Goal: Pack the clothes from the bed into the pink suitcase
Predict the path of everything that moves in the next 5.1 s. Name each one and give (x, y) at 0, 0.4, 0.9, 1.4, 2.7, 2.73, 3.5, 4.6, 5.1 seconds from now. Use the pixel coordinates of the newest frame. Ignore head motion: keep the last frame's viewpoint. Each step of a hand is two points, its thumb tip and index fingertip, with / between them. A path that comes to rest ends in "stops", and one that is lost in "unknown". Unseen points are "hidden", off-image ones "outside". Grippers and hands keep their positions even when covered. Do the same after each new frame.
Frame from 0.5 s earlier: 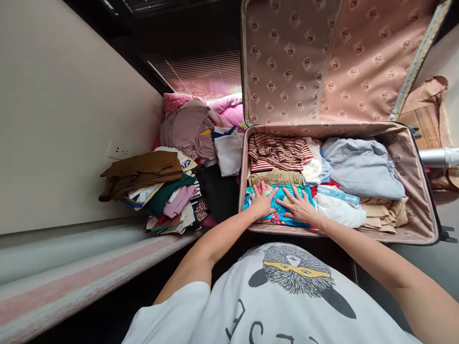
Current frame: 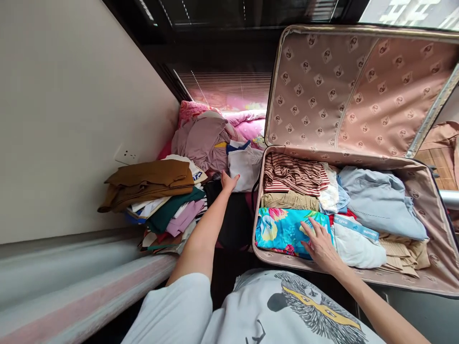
white garment with blue patches: (245, 169) (245, 167) (245, 166) (217, 165) (368, 233) (367, 232) (371, 236) (386, 245) (376, 241)
left hand: (237, 175)/(227, 170) (241, 178)/(232, 172) (245, 175)/(241, 172) unknown
right hand: (305, 239)/(299, 224) (304, 243)/(299, 231) (271, 214)/(266, 198) (231, 186)/(231, 161) (385, 249)/(392, 242) (386, 249)/(392, 242) (393, 249)/(391, 238) (405, 263)/(391, 256) (396, 256)/(398, 249)

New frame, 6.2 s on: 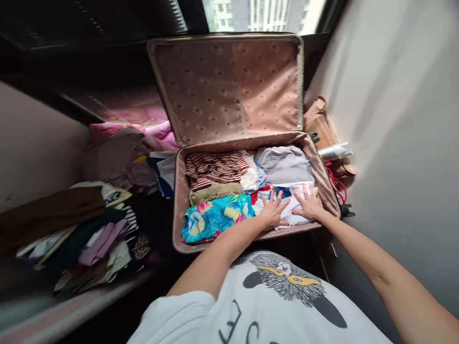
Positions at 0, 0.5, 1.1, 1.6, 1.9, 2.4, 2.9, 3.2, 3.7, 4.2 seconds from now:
white garment with blue trim: (164, 172) (164, 172) (173, 172) (160, 173) (143, 172) (291, 187) (288, 168) (288, 172) (287, 168) (287, 168)
left hand: (291, 226)/(291, 200) (244, 211)/(246, 203) (173, 178)/(163, 178) (160, 165)/(156, 165) (137, 176)/(138, 162) (287, 181)/(297, 172) (288, 160)/(287, 144) (289, 198)/(289, 182) (252, 205)/(255, 198) (166, 234)/(154, 238)
right hand: (295, 212)/(294, 192) (298, 207)/(298, 193) (251, 231)/(250, 219) (248, 232)/(246, 221) (256, 219)/(252, 207) (330, 224)/(331, 208) (334, 230)/(331, 217) (297, 189)/(297, 177) (292, 178)/(293, 171) (272, 191)/(277, 181)

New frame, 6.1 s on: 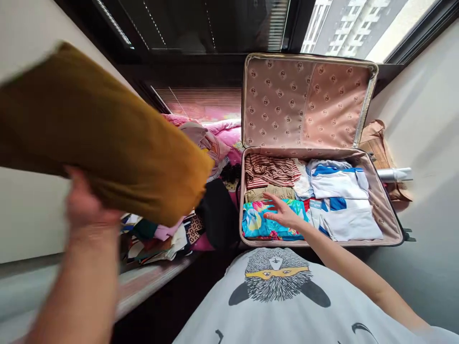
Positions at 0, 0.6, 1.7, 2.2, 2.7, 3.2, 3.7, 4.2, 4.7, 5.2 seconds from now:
plain white folded garment: hidden (141, 190) (141, 190) (139, 187) (147, 207) (257, 211) (341, 194) (336, 173) stops
right hand: (263, 214)/(260, 194) (274, 204)/(273, 192) (282, 209)/(286, 199) (242, 197)/(233, 187) (172, 192)/(170, 181) (280, 201)/(279, 196) (366, 189)/(360, 186) (360, 169)/(366, 160) (321, 181)/(324, 176) (304, 187)/(307, 172)

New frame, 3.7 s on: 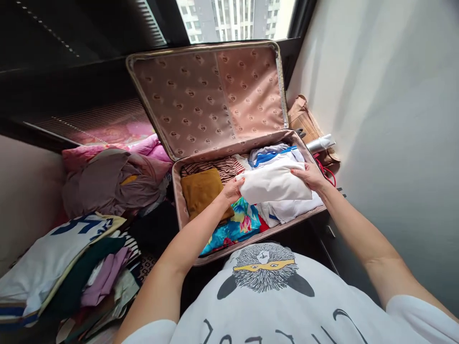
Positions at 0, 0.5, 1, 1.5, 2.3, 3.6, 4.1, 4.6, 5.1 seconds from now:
plain white folded garment: (275, 182) (276, 159) stops
white jersey with blue number: (54, 258) (54, 258) (54, 258) (54, 258) (38, 255) (297, 195) (298, 196) (290, 197) (290, 197)
cream folded garment: hidden hidden hidden hidden (65, 255) (65, 255) (65, 255) (65, 255) (47, 258)
left hand: (248, 181)/(248, 178) (250, 166)/(246, 160) (210, 220)/(212, 214) (69, 264)/(59, 255) (36, 259)/(39, 257) (283, 222)/(291, 215) (244, 230)/(247, 222) (57, 290)/(58, 273) (28, 299)/(44, 274)
right hand: (289, 173)/(289, 169) (292, 149)/(296, 138) (266, 170)/(271, 163) (246, 183)/(248, 167) (182, 224)/(175, 213) (320, 193)/(317, 181) (278, 201)/(285, 186) (231, 209)/(231, 200) (176, 243)/(173, 233)

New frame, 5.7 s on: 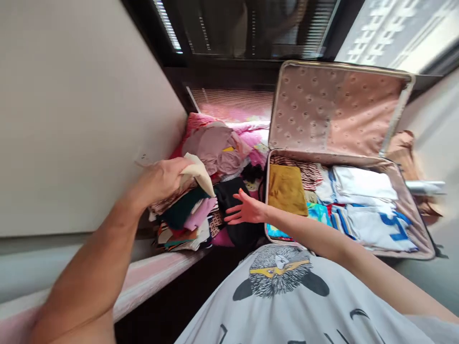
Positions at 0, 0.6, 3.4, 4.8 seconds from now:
cream folded garment: (195, 174) (317, 190) (314, 219) (314, 219)
pale pink printed garment: (164, 204) (164, 204) (289, 212) (324, 181)
left hand: (186, 172)/(194, 168) (287, 191)/(293, 193) unknown
right hand: (239, 189)/(233, 197) (331, 190)/(322, 186) (298, 215)/(293, 203) (305, 189)/(305, 179)

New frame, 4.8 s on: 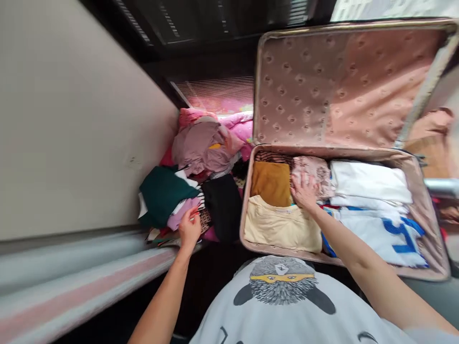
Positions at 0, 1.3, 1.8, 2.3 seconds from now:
white appliance with red cord: (441, 187) (441, 187) outside (452, 153)
left hand: (196, 215)/(198, 208) (306, 197)/(308, 182) stops

